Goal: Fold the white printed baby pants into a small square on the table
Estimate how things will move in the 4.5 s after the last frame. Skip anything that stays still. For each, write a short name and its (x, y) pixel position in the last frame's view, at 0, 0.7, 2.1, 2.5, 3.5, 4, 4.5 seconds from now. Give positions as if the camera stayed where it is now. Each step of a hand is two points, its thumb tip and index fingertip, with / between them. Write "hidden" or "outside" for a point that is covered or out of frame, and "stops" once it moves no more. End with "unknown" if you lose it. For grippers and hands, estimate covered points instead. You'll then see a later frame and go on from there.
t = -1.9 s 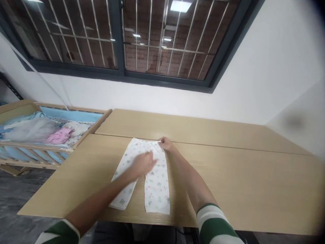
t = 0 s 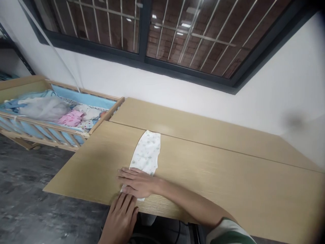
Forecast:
white printed baby pants: (144, 161) (148, 167) (157, 163) (156, 159) (154, 159) (157, 157) (156, 153)
left hand: (135, 207)/(137, 197) (141, 208)/(152, 198) (150, 148)/(149, 149) (155, 165)/(152, 155) (145, 177)/(148, 173) (144, 166)/(145, 163) (149, 152)/(146, 143)
right hand: (122, 191)/(115, 179) (144, 138)/(142, 130) (161, 152)/(162, 147) (155, 154)/(152, 146) (151, 146)/(149, 138) (165, 168)/(159, 163) (164, 152)/(168, 144)

